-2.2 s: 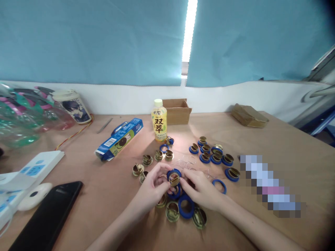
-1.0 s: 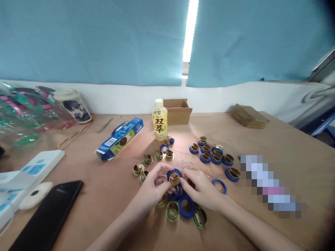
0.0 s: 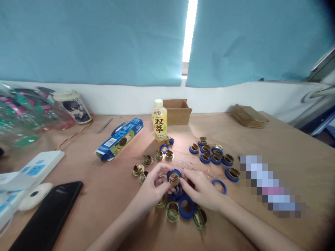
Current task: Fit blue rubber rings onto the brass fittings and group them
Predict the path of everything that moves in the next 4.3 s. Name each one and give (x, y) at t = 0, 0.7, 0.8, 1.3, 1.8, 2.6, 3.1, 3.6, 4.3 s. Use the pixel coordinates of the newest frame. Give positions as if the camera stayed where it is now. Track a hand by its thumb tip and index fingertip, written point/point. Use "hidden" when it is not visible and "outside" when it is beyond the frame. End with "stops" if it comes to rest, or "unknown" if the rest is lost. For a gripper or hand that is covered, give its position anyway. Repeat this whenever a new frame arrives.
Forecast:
left hand: (176, 183)/(172, 173) (175, 184)/(172, 173) (175, 184)/(172, 174) (176, 184)/(172, 173) (175, 185)/(172, 173) (177, 174)/(180, 169) (179, 180)/(179, 173) (177, 180)/(173, 171) (180, 186)/(177, 176)
right hand: (180, 180)/(187, 188) (180, 181)/(186, 188) (180, 180)/(187, 188) (180, 181)/(186, 188) (180, 180)/(188, 188) (183, 174)/(181, 181) (183, 179)/(176, 172) (194, 160)/(194, 158) (192, 160)/(193, 164)

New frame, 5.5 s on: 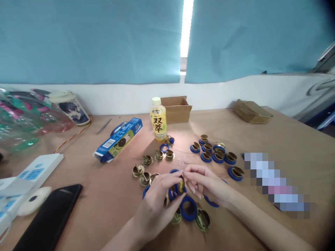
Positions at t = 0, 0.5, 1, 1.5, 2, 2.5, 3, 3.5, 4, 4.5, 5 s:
brass fitting with blue rubber ring: (180, 186) (178, 186) (178, 188) (183, 192) (177, 182) (178, 184) (179, 185) (180, 191) (177, 191) (174, 202) (173, 197)
left hand: (179, 193)/(182, 182) (176, 193)/(179, 181) (177, 194)/(183, 184) (177, 197)/(188, 188) (180, 190)/(175, 173) (181, 191)/(176, 172) (181, 194)/(178, 177) (183, 198)/(179, 179) (176, 190)/(183, 180) (177, 196)/(182, 193) (170, 196)/(179, 187)
right hand: (184, 174)/(187, 182) (182, 179)/(184, 188) (181, 182)/(187, 190) (180, 185)/(190, 190) (182, 176)/(185, 187) (182, 176)/(186, 187) (180, 178)/(185, 174) (181, 180)/(184, 183) (183, 193)/(182, 185) (180, 204)/(188, 198) (180, 202)/(180, 210)

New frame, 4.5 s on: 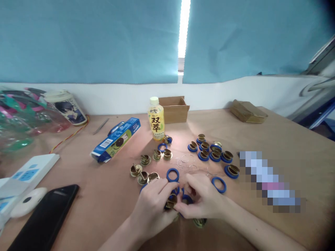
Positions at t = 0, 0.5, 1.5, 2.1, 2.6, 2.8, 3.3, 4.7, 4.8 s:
brass fitting with blue rubber ring: (171, 200) (171, 195) (212, 165) (215, 165) stops
brass fitting: (153, 178) (153, 178) (153, 178) (153, 178) (155, 180) (156, 180) (158, 182) (167, 177) (169, 179)
blue rubber ring: hidden hidden hidden hidden (173, 191) (173, 191) (173, 192) (178, 175) (177, 180)
left hand: (174, 194)/(179, 191) (167, 195)/(176, 186) (179, 190)/(182, 193) (179, 190)/(182, 194) (173, 184)/(178, 183) (168, 179)/(174, 177) (158, 182)/(166, 177) (168, 180)/(172, 171) (171, 185)/(174, 174)
right hand: (177, 203)/(185, 197) (177, 201)/(178, 208) (212, 155)/(220, 162) (217, 161)/(215, 160) (192, 179)/(195, 178) (181, 191)/(187, 187) (177, 195)/(175, 195) (184, 173)/(180, 174) (181, 177)/(179, 179)

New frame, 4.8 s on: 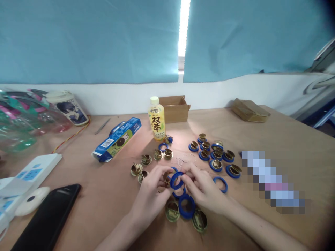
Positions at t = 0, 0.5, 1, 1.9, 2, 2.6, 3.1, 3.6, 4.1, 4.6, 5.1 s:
brass fitting: (169, 179) (175, 179) (178, 177) (178, 178) (179, 178) (179, 177) (180, 178) (179, 178) stops
left hand: (171, 184)/(175, 174) (179, 186)/(177, 173) (177, 184)/(180, 171) (179, 180)/(180, 172) (179, 181)/(181, 173) (182, 184)/(181, 171) (180, 186)/(180, 171) (178, 180)/(181, 169) (176, 179)/(178, 171) stops
right hand: (182, 177)/(180, 178) (181, 175)/(181, 176) (183, 172)/(182, 174) (182, 171)/(179, 173) (183, 170)/(178, 171) (184, 170)/(177, 171) (183, 169)/(176, 170) (185, 174)/(176, 171) (183, 175)/(176, 174) (183, 177)/(175, 174) (184, 178)/(178, 175)

